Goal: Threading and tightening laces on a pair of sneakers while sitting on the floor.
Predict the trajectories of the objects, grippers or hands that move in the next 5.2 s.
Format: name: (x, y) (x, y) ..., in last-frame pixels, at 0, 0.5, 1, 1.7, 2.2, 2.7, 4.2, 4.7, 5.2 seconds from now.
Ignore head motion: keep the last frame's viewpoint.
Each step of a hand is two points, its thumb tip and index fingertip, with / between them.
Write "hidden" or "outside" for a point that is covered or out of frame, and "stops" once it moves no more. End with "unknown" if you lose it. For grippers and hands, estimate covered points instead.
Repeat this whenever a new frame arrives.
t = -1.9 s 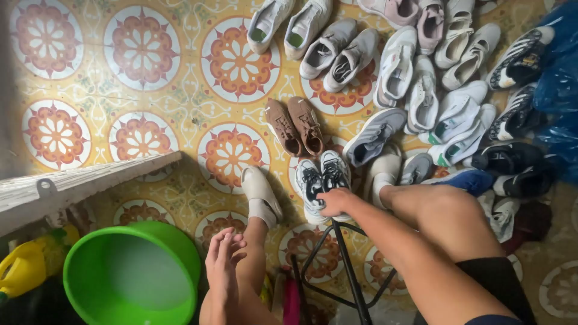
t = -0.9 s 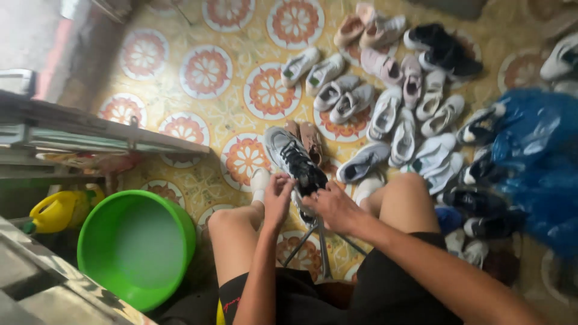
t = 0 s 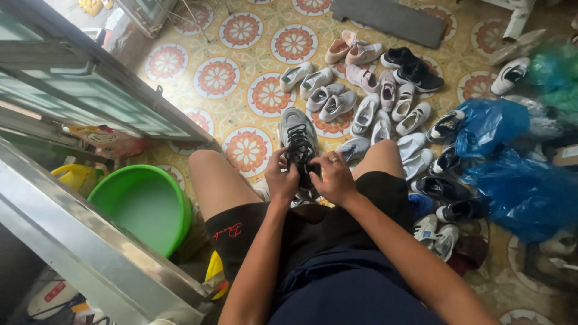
grey and white sneaker with black laces: (300, 149) (302, 154) (309, 161) (309, 164) (309, 168) (316, 147) (317, 152) (328, 146) (320, 152)
left hand: (291, 164)/(287, 147) (295, 156)/(291, 151) (301, 161)/(297, 157) (304, 157)/(303, 166) (287, 148)/(296, 156) (246, 146)/(265, 154) (256, 149)/(258, 149) (297, 152)/(289, 146) (321, 168)/(314, 164)
right hand: (310, 175)/(311, 163) (309, 164)/(308, 160) (315, 153)/(315, 151) (308, 157)/(308, 151) (316, 157)/(315, 159) (313, 153)/(314, 153) (322, 145)/(318, 155) (319, 147)/(317, 157) (316, 145)/(312, 149)

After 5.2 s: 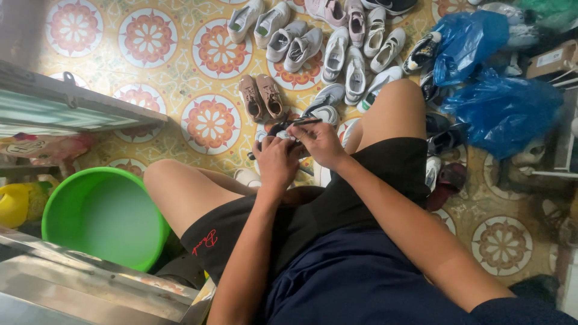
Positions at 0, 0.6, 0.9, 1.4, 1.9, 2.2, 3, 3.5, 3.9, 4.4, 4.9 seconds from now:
grey and white sneaker with black laces: (298, 134) (289, 142) (286, 149) (284, 152) (286, 150) (285, 149) (282, 142) (283, 141) (283, 136) (275, 129) (287, 139)
left hand: (303, 149)/(294, 146) (289, 154)/(276, 144) (289, 160)/(277, 145) (283, 159)/(270, 144) (286, 157)/(271, 144) (280, 157)/(266, 143) (275, 151)/(263, 141) (281, 151)/(270, 141) (276, 148)/(264, 139) (265, 141)/(253, 134) (279, 146)/(279, 137)
right hand: (290, 129)/(287, 134) (292, 148)/(290, 143) (292, 154)/(296, 152) (296, 158)/(299, 159) (289, 155)/(297, 157) (294, 157)/(302, 160) (287, 155)/(292, 158) (288, 152)/(293, 153) (286, 152)/(293, 156) (302, 165)/(304, 170) (304, 126)/(310, 134)

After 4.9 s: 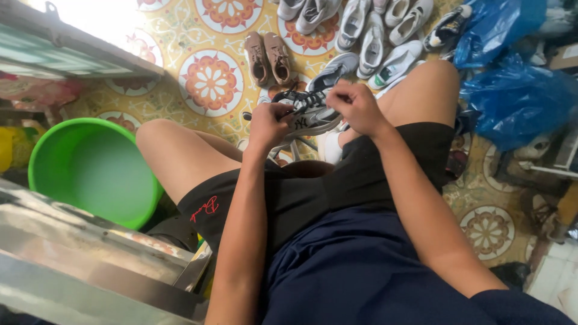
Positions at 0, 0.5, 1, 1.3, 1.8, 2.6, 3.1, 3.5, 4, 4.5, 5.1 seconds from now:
grey and white sneaker with black laces: (303, 113) (298, 103) (296, 115) (302, 116) (298, 124) (313, 98) (314, 95) (310, 98) (315, 91) (314, 97) (298, 107)
left hand: (291, 120)/(293, 110) (287, 117)/(291, 107) (287, 119)/(289, 114) (293, 123)/(296, 116) (299, 130)/(294, 126) (297, 115)/(293, 97) (299, 119)/(298, 100) (300, 114)/(305, 109) (308, 130)/(305, 137) (303, 110)/(301, 101) (302, 120)/(298, 120)
right hand: (323, 100)/(329, 110) (317, 138)/(324, 145) (342, 81)/(335, 87) (344, 81)/(360, 65) (304, 113)/(304, 113) (303, 110)/(302, 112) (303, 108)/(299, 110) (306, 111)/(300, 112) (313, 101)/(309, 100) (310, 103)/(308, 105) (311, 112)/(309, 107)

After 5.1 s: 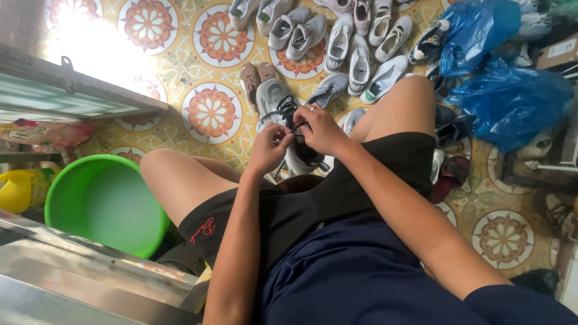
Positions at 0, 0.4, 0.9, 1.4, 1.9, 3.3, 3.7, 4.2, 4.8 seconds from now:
grey and white sneaker with black laces: (287, 125) (286, 130) (280, 132) (278, 125) (278, 127) (280, 125) (276, 126) stops
left hand: (293, 137)/(289, 136) (288, 136)/(286, 138) (282, 133)/(283, 136) (281, 132)/(281, 131) (291, 135)/(283, 131) (281, 127)/(274, 122) (283, 128)/(279, 129) (258, 123)/(262, 122) (287, 127)/(282, 126)
right hand: (300, 128)/(297, 124) (295, 144)/(297, 140) (294, 140)/(297, 135) (297, 135)/(297, 130) (294, 131)/(297, 128) stops

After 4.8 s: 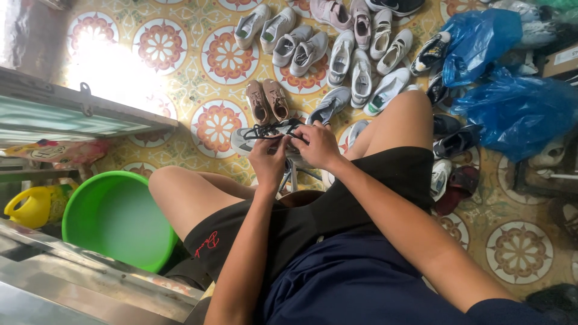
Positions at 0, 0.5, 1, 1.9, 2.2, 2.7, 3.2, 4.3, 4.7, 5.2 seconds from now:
grey and white sneaker with black laces: (278, 140) (280, 133) (283, 140) (283, 155) (284, 157) (285, 139) (282, 135) (287, 150) (286, 151) (283, 145)
left hand: (288, 137)/(282, 136) (274, 139)/(276, 141) (295, 153)/(294, 154) (275, 139)/(275, 142) (275, 143)/(274, 147) (265, 134)/(266, 142) (243, 140)/(223, 131) (273, 144)/(274, 143) (273, 147)/(272, 143) (269, 143)/(270, 147)
right hand: (292, 142)/(297, 141) (295, 138)/(300, 137) (293, 139)/(296, 136) (288, 153)/(290, 151) (288, 156)/(290, 153) (297, 146)/(299, 144) (291, 143)/(296, 140) (300, 152)/(298, 155) stops

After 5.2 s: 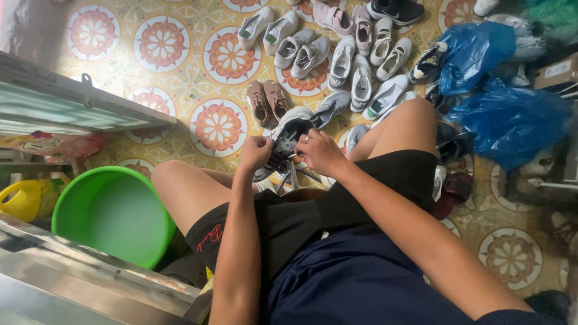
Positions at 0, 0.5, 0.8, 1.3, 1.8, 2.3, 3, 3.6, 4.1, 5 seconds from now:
grey and white sneaker with black laces: (284, 144) (288, 139) (287, 132) (284, 136) (289, 138) (290, 142) (288, 143) (284, 155) (282, 151) (289, 117)
left hand: (270, 142)/(271, 146) (281, 145)/(281, 148) (281, 142)/(282, 145) (280, 145)/(280, 146) (283, 146)/(284, 148) (278, 145)/(283, 150) (281, 145)/(283, 148) (282, 142)/(284, 147) (287, 144)/(284, 141) (291, 137)/(285, 135)
right hand: (302, 153)/(301, 154) (289, 148)/(297, 151) (286, 145)/(290, 144) (284, 151)/(288, 147) (297, 144)/(298, 144) (339, 115)/(340, 107) (294, 138)/(285, 136) (290, 146)/(292, 139) (290, 139)/(293, 141) (299, 128)/(298, 132)

